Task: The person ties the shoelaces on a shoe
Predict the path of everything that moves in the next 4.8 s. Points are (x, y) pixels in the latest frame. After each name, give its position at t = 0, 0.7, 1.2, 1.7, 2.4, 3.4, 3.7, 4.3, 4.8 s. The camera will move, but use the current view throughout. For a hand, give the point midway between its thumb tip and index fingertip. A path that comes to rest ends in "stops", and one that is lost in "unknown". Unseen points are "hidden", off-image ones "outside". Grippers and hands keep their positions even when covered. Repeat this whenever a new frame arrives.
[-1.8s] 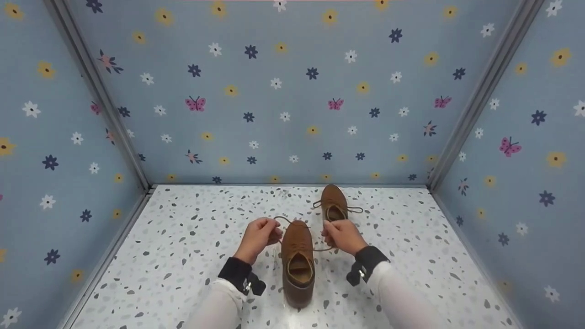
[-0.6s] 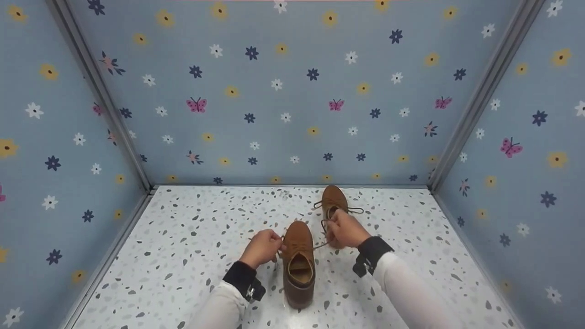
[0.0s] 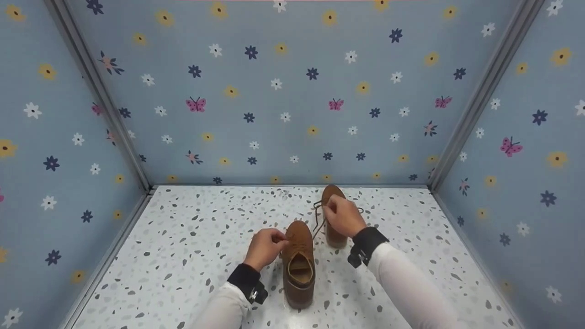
left hand: (281, 237) (274, 243) (274, 242) (274, 240) (275, 240) (266, 237) (264, 236) (270, 235) (272, 235)
right hand: (319, 205) (297, 207) (299, 214) (299, 233) (286, 253) (290, 251) stops

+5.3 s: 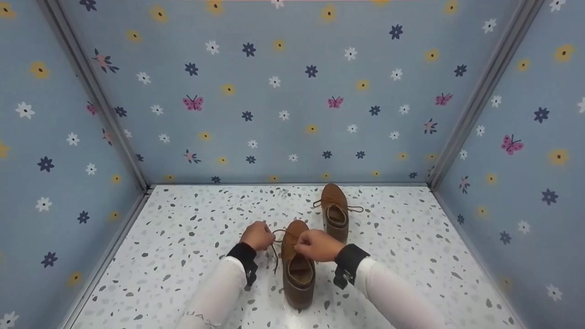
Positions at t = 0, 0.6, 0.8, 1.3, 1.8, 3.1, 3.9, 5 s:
brown shoelace: (288, 243) (289, 242) (289, 242) (291, 243) (295, 246) (297, 246) stops
left hand: (262, 235) (264, 234) (268, 233) (272, 237) (274, 239) (280, 239) (289, 236) (293, 242)
right hand: (292, 246) (294, 240) (295, 238) (298, 234) (301, 233) stops

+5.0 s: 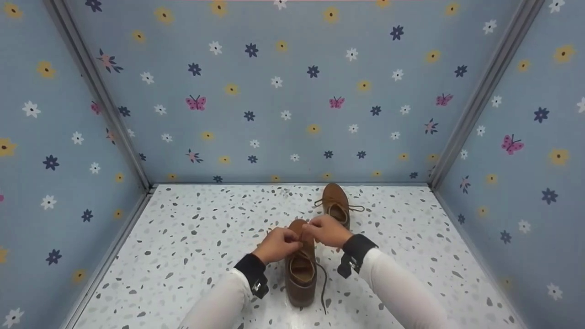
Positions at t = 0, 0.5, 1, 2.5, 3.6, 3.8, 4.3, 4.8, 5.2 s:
right hand: (302, 228) (310, 223) (313, 238) (305, 248) (298, 240) stops

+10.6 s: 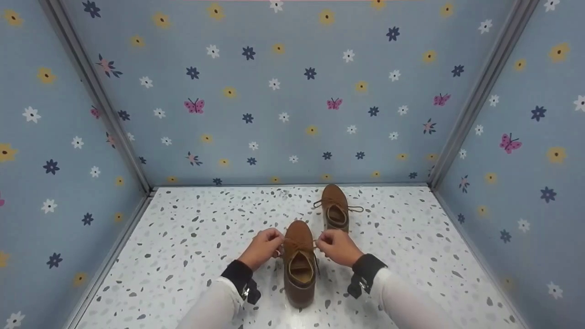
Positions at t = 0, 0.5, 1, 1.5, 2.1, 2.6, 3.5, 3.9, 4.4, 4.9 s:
left hand: (278, 236) (285, 230) (285, 237) (282, 239) (278, 238) (279, 239) (272, 242) (270, 242) (265, 245) (263, 248)
right hand: (311, 240) (306, 242) (309, 243) (316, 239) (322, 238) (318, 239) (320, 238) (321, 236) (326, 238) (330, 238)

